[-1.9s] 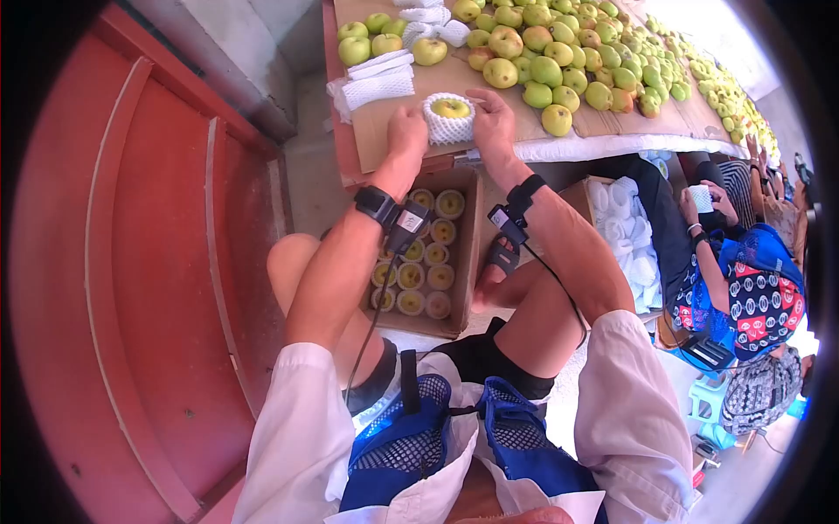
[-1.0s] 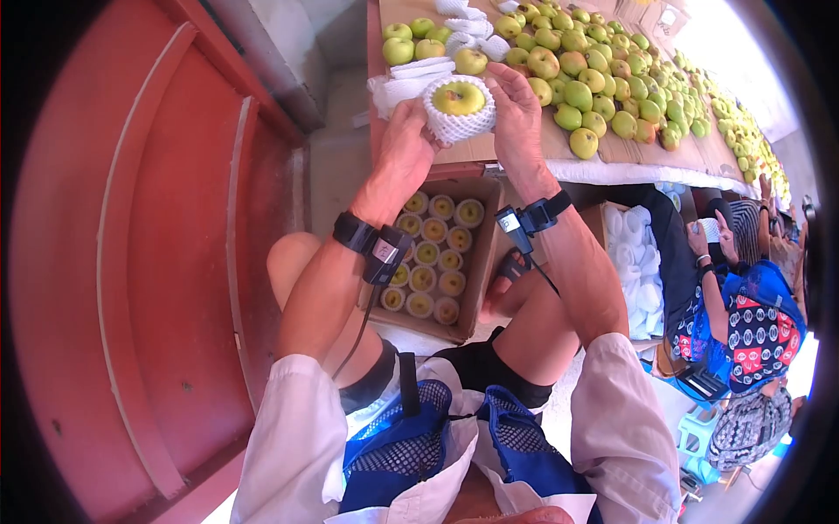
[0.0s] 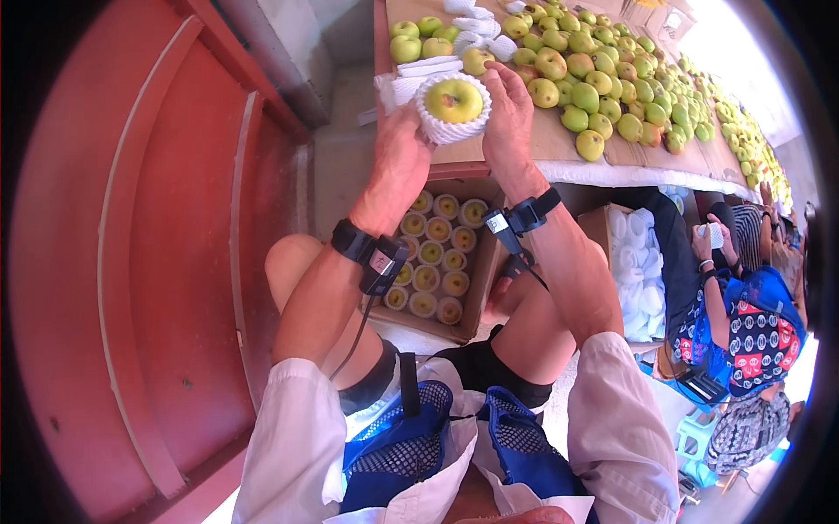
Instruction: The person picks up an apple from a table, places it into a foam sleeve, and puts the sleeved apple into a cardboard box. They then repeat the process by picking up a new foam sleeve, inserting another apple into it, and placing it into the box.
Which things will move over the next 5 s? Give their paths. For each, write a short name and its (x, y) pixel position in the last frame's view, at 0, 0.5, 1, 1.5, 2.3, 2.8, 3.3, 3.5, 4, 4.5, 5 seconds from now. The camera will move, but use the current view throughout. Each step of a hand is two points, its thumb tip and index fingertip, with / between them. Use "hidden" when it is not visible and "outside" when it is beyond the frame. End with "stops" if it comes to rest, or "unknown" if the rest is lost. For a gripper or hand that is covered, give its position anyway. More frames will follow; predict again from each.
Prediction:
green apple in white foam sleeve: (454, 105) (479, 107) (494, 115) (482, 121) (491, 125) (492, 128) (470, 127) (452, 137) (428, 202) (424, 238) (438, 201)
left hand: (418, 99)/(430, 87) (438, 113)/(449, 106) (447, 112)/(461, 98) (468, 115)/(476, 103) (467, 121)/(484, 108) (472, 119)/(488, 107) (450, 115)/(464, 105) (436, 122)/(450, 115) (432, 170)/(419, 152) (387, 136)/(379, 130) (376, 117)/(374, 117)
right hand: (491, 72)/(485, 65) (514, 69)/(499, 66) (525, 67)/(497, 66) (521, 69)/(497, 71) (528, 67)/(503, 68) (528, 67)/(499, 68) (493, 84)/(489, 71) (457, 161)/(467, 83) (430, 214)/(432, 164) (433, 255)/(427, 226) (434, 216)/(437, 182)

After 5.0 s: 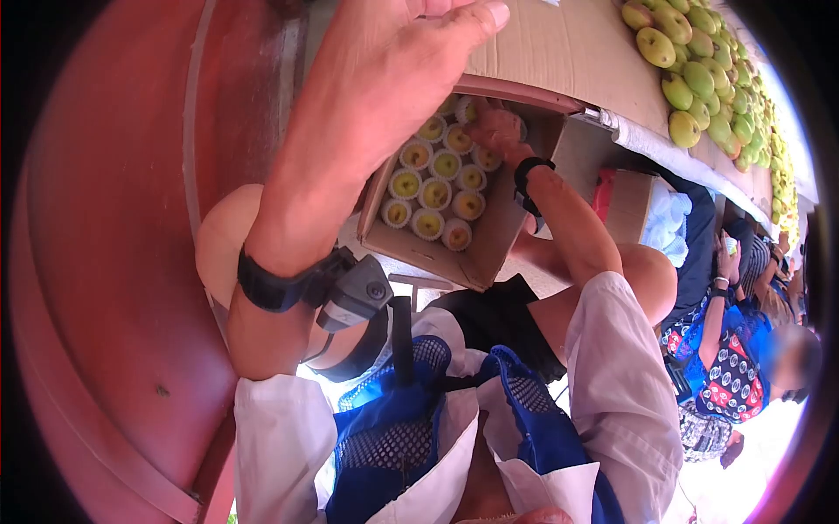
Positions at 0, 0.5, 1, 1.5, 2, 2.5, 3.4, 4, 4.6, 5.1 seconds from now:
white foam net sleeve: outside outside outside outside outside outside outside outside outside (538, 15)
left hand: outside outside outside outside outside outside outside outside outside (545, 12)/outside
right hand: (465, 128)/(476, 86) (469, 125)/(485, 90) (478, 128)/(490, 98) (475, 194)/(473, 175) (586, 19)/(569, 23) (571, 10)/(552, 19) outside (596, 0)/outside (594, 6)/outside (573, 18)/(578, 8)

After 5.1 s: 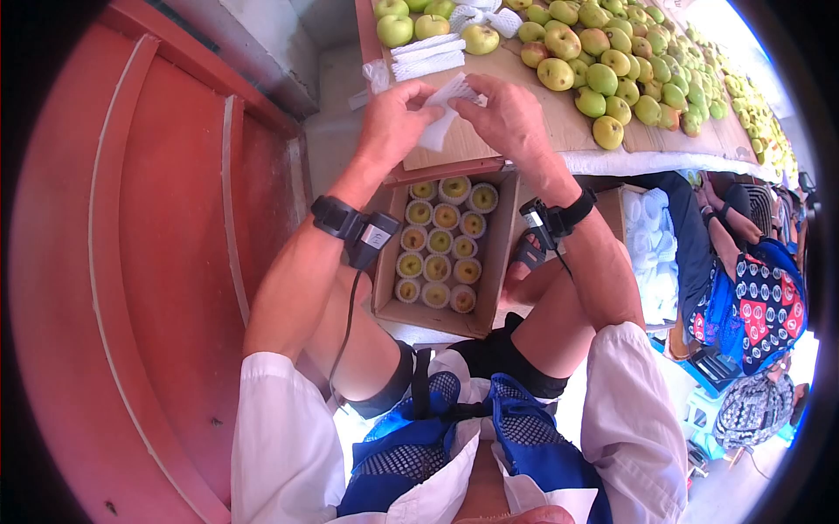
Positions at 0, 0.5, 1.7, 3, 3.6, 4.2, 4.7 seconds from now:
white foam net sleeve: (444, 109) (441, 123) (466, 110) (444, 95) (446, 101) (446, 100) (425, 99)
left hand: (443, 108)/(442, 97) (427, 75)/(454, 78) (441, 93)/(461, 80) (426, 88)/(419, 79) (425, 91)/(411, 81) (439, 100)/(423, 86) (410, 96)/(398, 79)
right hand: (458, 104)/(465, 91) (462, 104)/(447, 101) (500, 79)/(473, 74) (461, 94)/(467, 83) (465, 99)/(468, 91) (467, 95)/(473, 84) (464, 75)/(448, 80)

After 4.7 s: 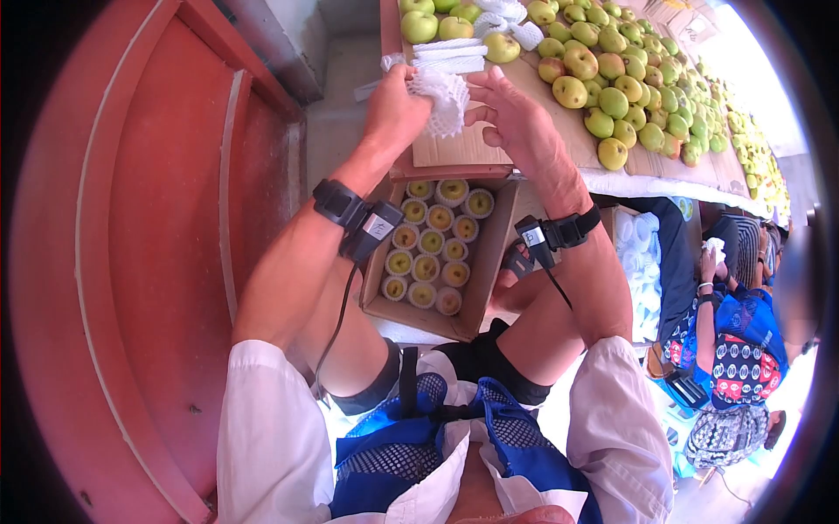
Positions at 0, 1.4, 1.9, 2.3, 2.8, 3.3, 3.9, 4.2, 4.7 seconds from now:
white foam net sleeve: (442, 100) (459, 97) (483, 100) (493, 108) (487, 103) (479, 115) (466, 97) (462, 96) (473, 96)
left hand: (428, 95)/(417, 75) (433, 106)/(418, 86) (441, 69)/(460, 73) (463, 88)/(478, 83) (447, 74)/(466, 69) (465, 77)/(478, 78) (445, 63)/(468, 62) (440, 63)/(464, 62) (454, 67)/(467, 59)
right hand: (489, 83)/(470, 84) (495, 84)/(484, 81) (505, 82)/(492, 68) (504, 83)/(492, 68) (509, 76)/(480, 67) (498, 78)/(477, 76) (556, 94)/(546, 88) (664, 126)/(662, 121) (602, 149)/(616, 154)

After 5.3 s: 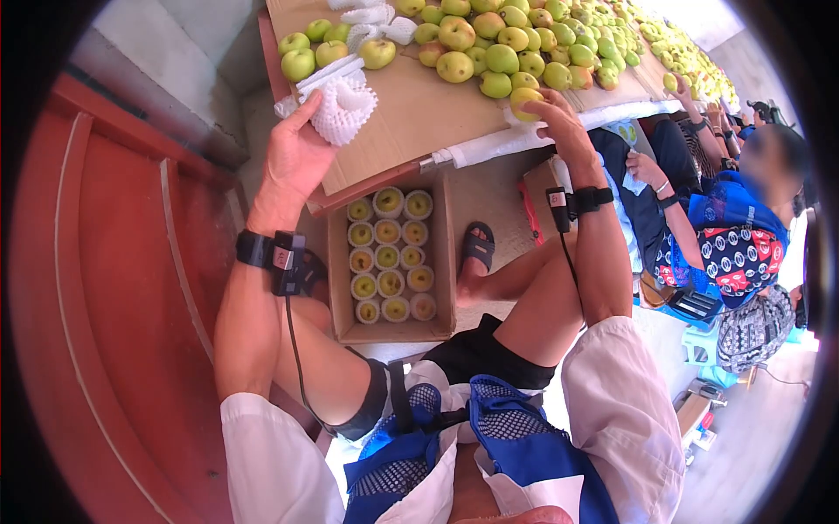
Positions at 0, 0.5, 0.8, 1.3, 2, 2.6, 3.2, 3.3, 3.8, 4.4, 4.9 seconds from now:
white foam net sleeve: (342, 110) (340, 104) (340, 105) (339, 106) (338, 108) (372, 96) (380, 106) (378, 107) (377, 115) (387, 120) (397, 125)
yellow apple with a brown spot: (527, 103) (481, 89) (428, 112) (395, 125) stops
right hand: (526, 102)/(525, 93) (492, 85)/(477, 77) (425, 124)/(419, 94) (395, 141)/(389, 101) (383, 115)/(382, 99) (389, 97)/(387, 91) (397, 89)/(381, 91) (398, 89)/(382, 91) (398, 96)/(382, 99) (405, 83)/(383, 91) (408, 102)/(404, 111)

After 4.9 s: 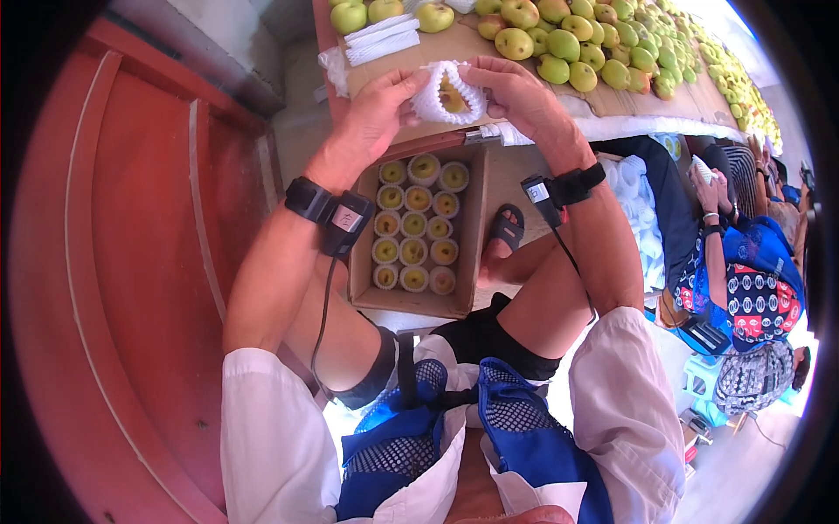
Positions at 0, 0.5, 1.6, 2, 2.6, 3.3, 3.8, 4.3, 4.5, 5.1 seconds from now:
white foam net sleeve: (450, 93) (447, 90) (445, 90) (446, 85) (438, 78) (427, 123) (421, 193) (388, 194) (383, 184) (388, 185)
yellow apple with a brown spot: (452, 96) (452, 96) (446, 81) (449, 76) (440, 68) (437, 113) (437, 182) (393, 192) (387, 183) (391, 184)
left hand: (420, 74)/(430, 75) (421, 70)/(424, 78) (407, 70)/(417, 73) (405, 59)/(415, 68) (396, 54)/(416, 58) (403, 97)/(413, 99) (386, 101)/(378, 107) (328, 85)/(329, 93) (311, 90)/(317, 98) (303, 85)/(313, 94)
right hand: (465, 71)/(459, 80) (458, 65)/(457, 72) (469, 50)/(461, 59) (475, 45)/(463, 51) (474, 36)/(450, 48) (425, 153)/(430, 82) (429, 207)/(426, 161) (395, 203)/(387, 174) (389, 189)/(380, 167) (391, 189)/(385, 168)

